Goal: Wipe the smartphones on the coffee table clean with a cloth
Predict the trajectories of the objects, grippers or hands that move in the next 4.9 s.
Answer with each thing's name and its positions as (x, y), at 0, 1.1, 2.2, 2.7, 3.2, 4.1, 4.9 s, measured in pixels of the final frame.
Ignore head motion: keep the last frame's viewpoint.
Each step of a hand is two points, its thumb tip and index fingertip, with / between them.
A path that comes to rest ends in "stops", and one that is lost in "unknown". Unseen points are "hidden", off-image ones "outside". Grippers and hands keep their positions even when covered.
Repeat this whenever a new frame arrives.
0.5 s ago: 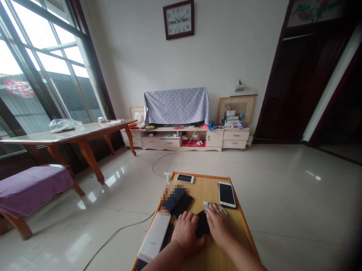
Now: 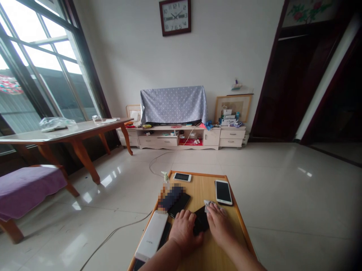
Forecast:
black smartphone with gold edge: (201, 221) (207, 215) (205, 211) (223, 200) (224, 198) (225, 191) (223, 191)
small gray cleaning cloth: (210, 206) (205, 228) stops
left hand: (202, 236)/(198, 222) (200, 231)/(198, 217) (198, 222)/(195, 208) (199, 221)/(195, 206) (200, 221)/(196, 210) (201, 221)/(197, 213) (200, 220)/(197, 213)
right hand: (208, 216)/(205, 208) (224, 226)/(219, 216) (221, 211)/(214, 206) (229, 204)/(228, 208) (230, 203)/(231, 205) (230, 202)/(235, 201) (230, 201)/(233, 199)

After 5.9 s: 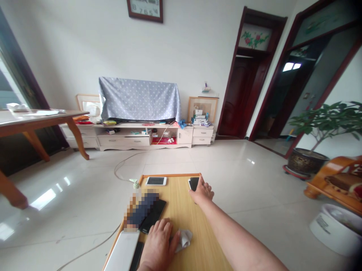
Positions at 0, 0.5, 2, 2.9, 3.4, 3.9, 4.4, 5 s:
black smartphone with white patch on back: (153, 215) (153, 215) (153, 215) (153, 215) (154, 219) (159, 222) (168, 231) (179, 249)
small gray cleaning cloth: (184, 239) (184, 239) (181, 240) (195, 247) (195, 248) (195, 248) (196, 247) (199, 246)
left hand: (177, 233)/(174, 231) (176, 232)/(174, 231) (174, 231)/(175, 232) (173, 252)/(172, 251) (139, 267)/(142, 252) (175, 267)/(174, 250) outside/(168, 255) outside
right hand: (191, 190)/(202, 177) (193, 189)/(204, 178) (185, 218)/(183, 209) (202, 254)/(197, 255) (206, 260)/(201, 262) (208, 256)/(203, 258) (210, 255)/(205, 257) (216, 253)/(208, 240)

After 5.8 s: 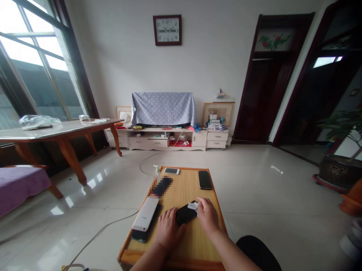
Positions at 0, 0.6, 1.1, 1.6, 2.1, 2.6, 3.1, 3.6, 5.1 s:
small gray cleaning cloth: (193, 206) (183, 212) (188, 207) (186, 204) (179, 209) (187, 201) (188, 207) (194, 206) (202, 214)
left hand: (181, 226)/(178, 209) (179, 225)/(178, 210) (177, 227)/(174, 208) (177, 228)/(171, 205) (176, 227)/(169, 204) (177, 234)/(170, 207) (177, 232)/(172, 209) (178, 230)/(175, 210) (177, 205)/(176, 210)
right hand: (201, 204)/(197, 199) (184, 218)/(183, 210) (185, 214)/(184, 206) (185, 209)/(183, 202) (177, 219)/(175, 209) (184, 212)/(184, 204) (184, 220)/(184, 210) (192, 218)/(191, 208) (208, 217)/(203, 214)

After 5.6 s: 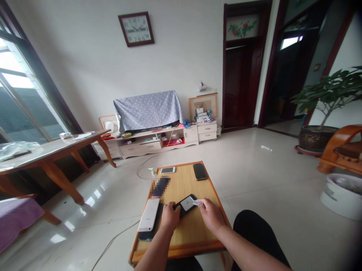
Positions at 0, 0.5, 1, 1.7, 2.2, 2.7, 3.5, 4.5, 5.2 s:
small gray cleaning cloth: (197, 203) (189, 208) (190, 207) (193, 199) (191, 199) (190, 199) (177, 207) (181, 213) (184, 208)
left hand: (178, 207)/(175, 204) (185, 207)/(182, 199) (184, 204)/(184, 211) (179, 220)/(173, 204) (179, 220)/(173, 204) (179, 220)/(172, 203) (175, 219)/(171, 203) (176, 223)/(172, 206) (176, 222)/(172, 206)
right hand: (202, 205)/(198, 203) (196, 206)/(192, 205) (194, 201)/(193, 203) (195, 198)/(193, 197) (188, 205)/(187, 201) (185, 205)/(185, 201) (174, 218)/(171, 212) (179, 220)/(177, 215) (181, 216)/(178, 211)

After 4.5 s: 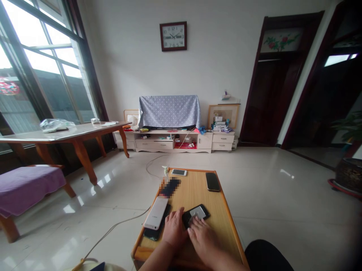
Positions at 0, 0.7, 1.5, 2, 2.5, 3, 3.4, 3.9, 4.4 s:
small gray cleaning cloth: (193, 220) (197, 215) (200, 213) (193, 220) (193, 221) (190, 214) (204, 209) (200, 205) (196, 222)
right hand: (192, 227)/(189, 221) (194, 223)/(190, 217) (197, 226)/(195, 218) (194, 228)/(190, 221) (192, 226)/(188, 221) (187, 225)/(183, 217) (199, 218)/(196, 214) (197, 213)/(194, 207) (193, 234)/(190, 227)

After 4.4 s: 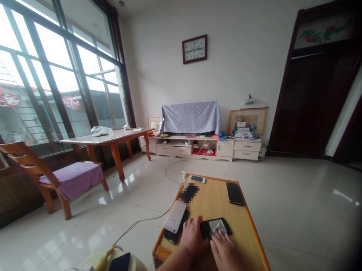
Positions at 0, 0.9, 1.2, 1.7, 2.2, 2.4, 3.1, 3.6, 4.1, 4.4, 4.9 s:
black smartphone with white patch on back: (214, 228) (214, 229) (216, 227) (215, 224) (214, 219) (212, 218) (216, 211) (222, 207) (226, 203) (225, 199) (227, 200)
small gray cleaning cloth: (216, 232) (225, 227) (216, 230) (222, 220) (216, 216) (213, 216) (224, 213) (231, 209) (238, 206) (237, 205) (235, 204)
left hand: (208, 240)/(203, 220) (206, 241)/(204, 220) (208, 236)/(205, 219) (209, 235)/(207, 218) (210, 230)/(207, 217) (208, 227)/(205, 216) (205, 219)/(204, 213) (221, 213)/(221, 214) (223, 208)/(222, 205) (224, 205)/(221, 202) (225, 205)/(223, 202)
right hand: (213, 243)/(209, 236) (224, 245)/(219, 231) (214, 246)/(208, 230) (222, 239)/(217, 220) (217, 230)/(210, 219) (216, 227)/(208, 218) (219, 203)/(217, 208) (226, 199)/(222, 203) (241, 199)/(239, 198) (237, 199)/(236, 201) (236, 199)/(234, 202)

